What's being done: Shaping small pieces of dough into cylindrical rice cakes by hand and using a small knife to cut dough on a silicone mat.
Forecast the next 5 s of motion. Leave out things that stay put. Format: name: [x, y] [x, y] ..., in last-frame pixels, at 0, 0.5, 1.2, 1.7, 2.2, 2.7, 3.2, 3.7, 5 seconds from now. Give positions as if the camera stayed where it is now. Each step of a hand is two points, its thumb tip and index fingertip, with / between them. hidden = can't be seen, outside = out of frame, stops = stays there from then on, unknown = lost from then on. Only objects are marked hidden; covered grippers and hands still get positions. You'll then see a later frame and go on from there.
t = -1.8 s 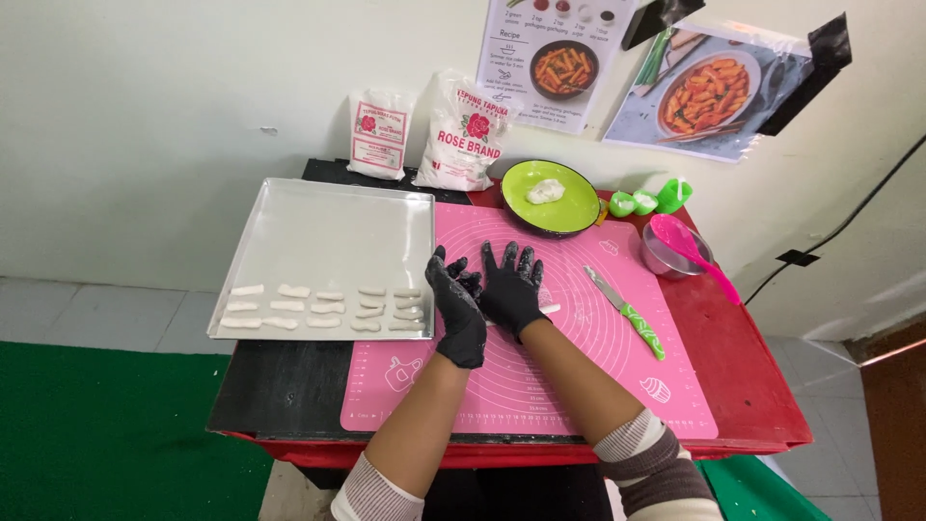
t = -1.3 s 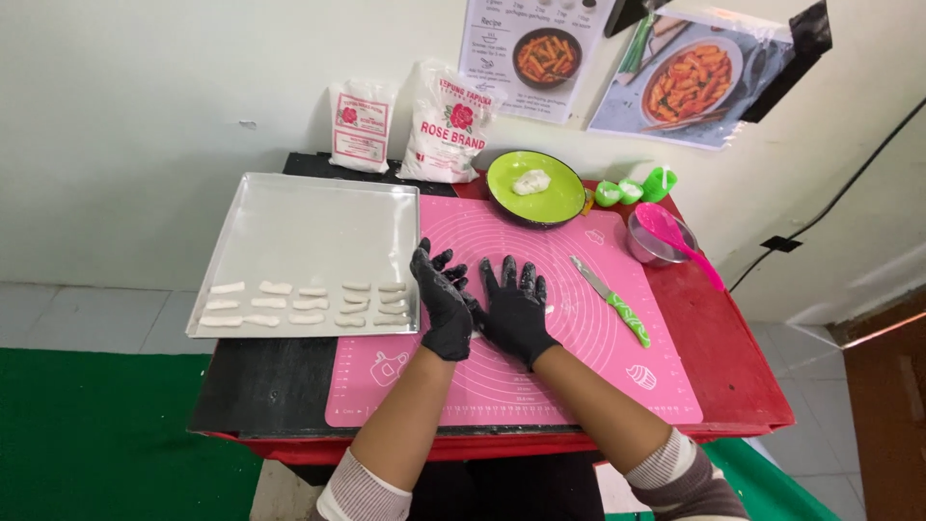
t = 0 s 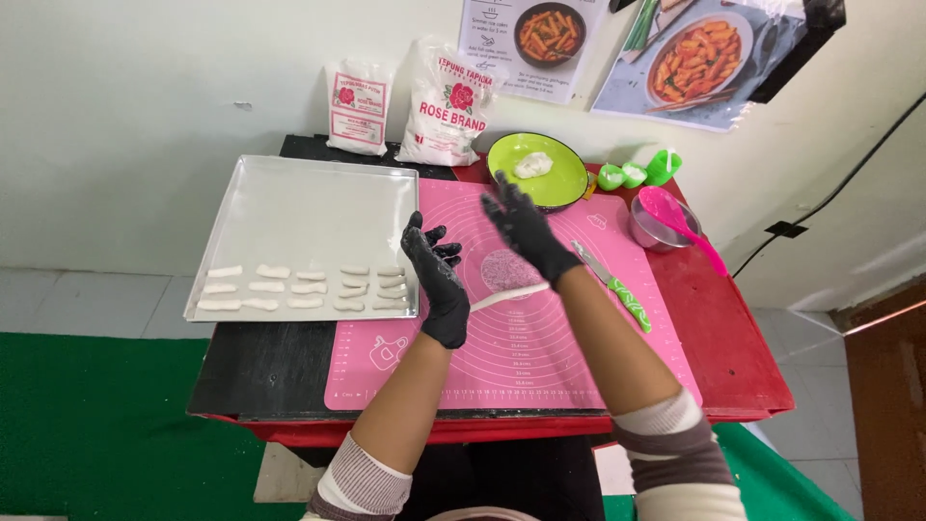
green-handled knife: [613, 284] [613, 284] [621, 277] [615, 280] [575, 304] [575, 309] [572, 309] [570, 310] [586, 307]
rolled white dough strip: [506, 295] [506, 295] [520, 289] [529, 286] stops
left hand: [412, 234]/[414, 218] [416, 230]/[425, 213] [506, 293]/[513, 250] [525, 269]/[520, 247] [527, 272]/[527, 253] [523, 274]/[518, 256] [531, 279]/[524, 257] [532, 276]/[522, 257] [479, 224]/[519, 240]
right hand: [484, 203]/[493, 177] [592, 270]/[606, 238] [620, 300]/[627, 280] [605, 301]/[610, 279] [562, 336]/[570, 307] [560, 341]/[568, 312] [558, 343]/[568, 314] [557, 340]/[563, 310] [567, 330]/[573, 305]

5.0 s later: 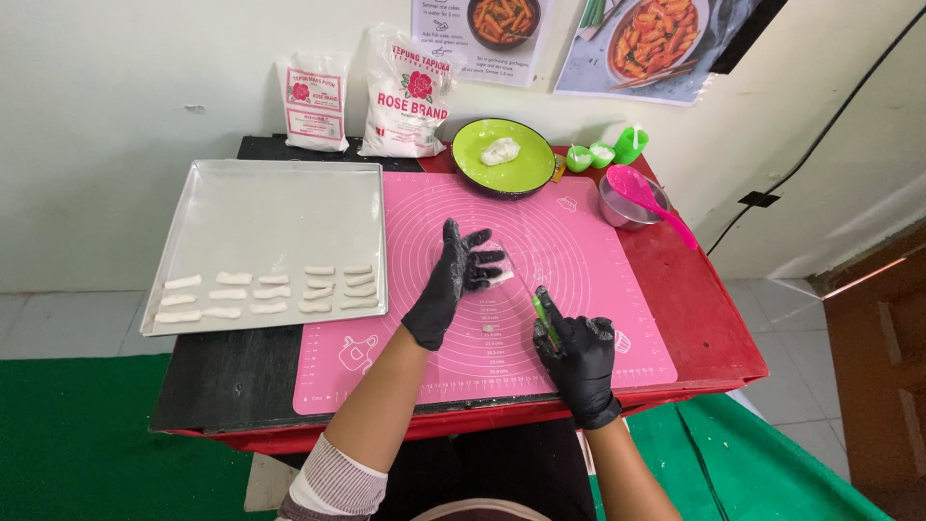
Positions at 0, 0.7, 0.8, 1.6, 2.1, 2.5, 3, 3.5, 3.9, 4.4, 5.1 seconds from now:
green-handled knife: [534, 300] [563, 287] [563, 287] [561, 288] [561, 289] [559, 287] [561, 289] [560, 288] [542, 292] [516, 306] [518, 305]
small white dough scrap: [488, 329] [489, 331] [488, 329] [507, 274] [503, 265] [491, 252] [481, 251] [473, 250] hidden hidden hidden
left hand: [446, 218]/[491, 232] [499, 352]/[488, 321] [496, 341]/[486, 320] [509, 276]/[520, 260] [507, 265]/[512, 253] [488, 249]/[500, 237] [490, 250]/[492, 238] [479, 243]/[485, 236] [461, 233]/[473, 226] [432, 228]/[449, 235] [445, 225]/[453, 249]
right hand: [540, 321]/[544, 294] [555, 316]/[570, 292] [556, 316]/[570, 292] [561, 312]/[569, 288] [559, 312]/[566, 288] [559, 315]/[566, 289] [559, 314]/[567, 289] [561, 315]/[566, 290] [540, 323]/[546, 292] [519, 339]/[522, 307] [516, 335]/[522, 304]

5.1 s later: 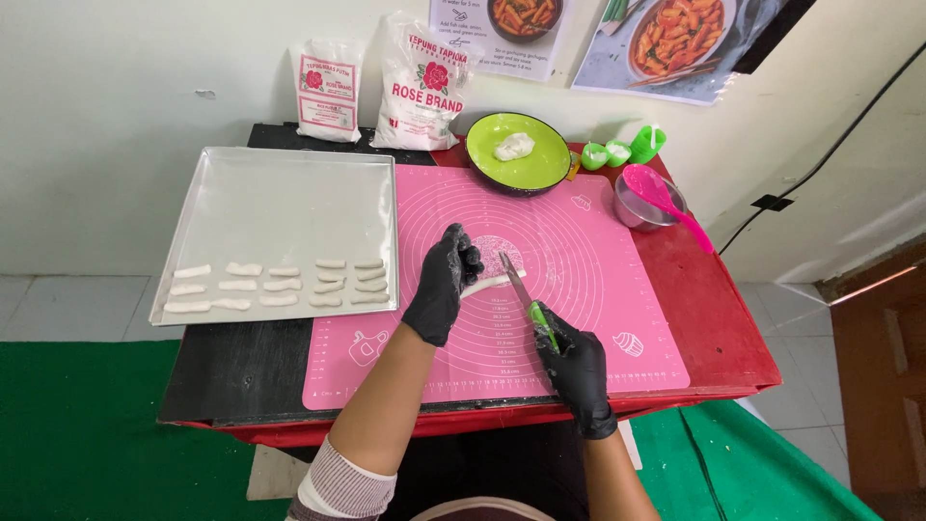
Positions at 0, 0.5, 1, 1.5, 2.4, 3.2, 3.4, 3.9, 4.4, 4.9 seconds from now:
left hand: [460, 222]/[467, 246] [460, 222]/[476, 244] [455, 216]/[481, 232] [449, 217]/[457, 237] [449, 234]/[459, 229] [419, 231]/[438, 222] stops

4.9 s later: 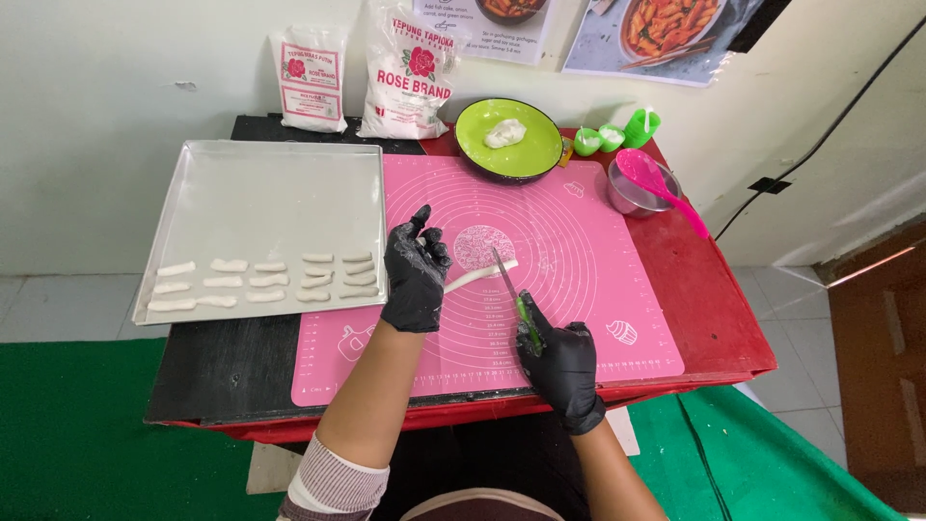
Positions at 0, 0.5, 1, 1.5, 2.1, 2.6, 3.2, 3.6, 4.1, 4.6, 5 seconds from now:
green-handled knife: [518, 300] [516, 301] [516, 298] [523, 297] [519, 297] [520, 298] [517, 300] [517, 300] [496, 304] stops
right hand: [521, 337]/[524, 296] [520, 336]/[521, 297] [520, 333]/[523, 293] [523, 327]/[528, 293] [521, 329]/[523, 294] [519, 333]/[523, 296] [519, 333]/[521, 297] [519, 333]/[522, 296] [500, 344]/[503, 305] stops

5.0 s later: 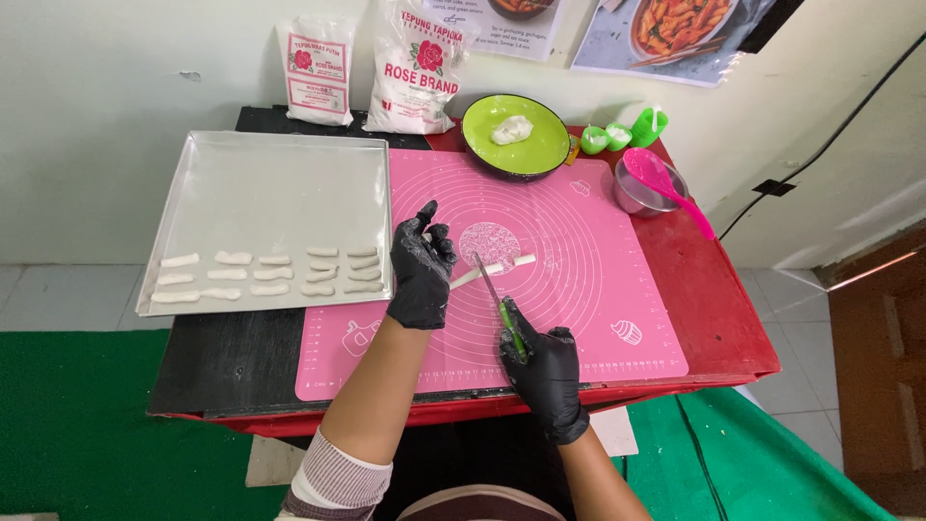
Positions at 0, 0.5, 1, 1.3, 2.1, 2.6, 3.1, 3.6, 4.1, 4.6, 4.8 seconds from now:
green-handled knife: [501, 304] [500, 305] [498, 306] [500, 305] [503, 304] [503, 304] [498, 305] [480, 310] stops
right hand: [503, 343]/[508, 306] [502, 343]/[506, 306] [502, 343]/[506, 305] [500, 343]/[508, 306] [503, 341]/[510, 304] [503, 340]/[511, 306] [502, 340]/[508, 301] [487, 348]/[488, 310] stops

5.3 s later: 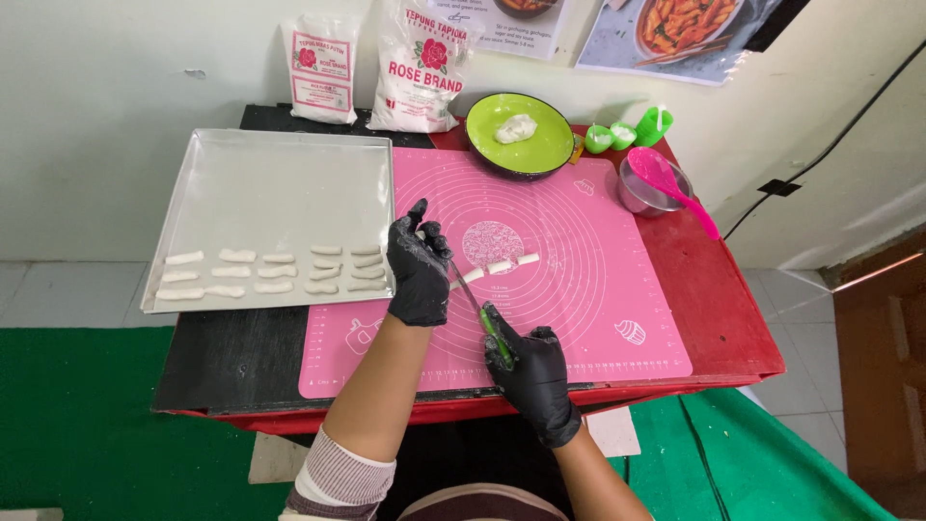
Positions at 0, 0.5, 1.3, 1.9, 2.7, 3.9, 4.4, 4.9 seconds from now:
green-handled knife: [482, 311] [478, 313] [487, 309] [499, 303] stops
small white dough scrap: [421, 234] [420, 235] [427, 243] [433, 250] [443, 284] stops
left hand: [407, 219]/[422, 205] [408, 218]/[423, 206] [409, 205]/[416, 192] [456, 249]/[444, 242] [415, 291]/[407, 283] [436, 271]/[429, 282] [451, 296]/[440, 282] [451, 284]/[444, 285]
right hand: [488, 350]/[488, 313] [484, 351]/[482, 311] [494, 348]/[494, 308] [501, 341]/[508, 305] stops

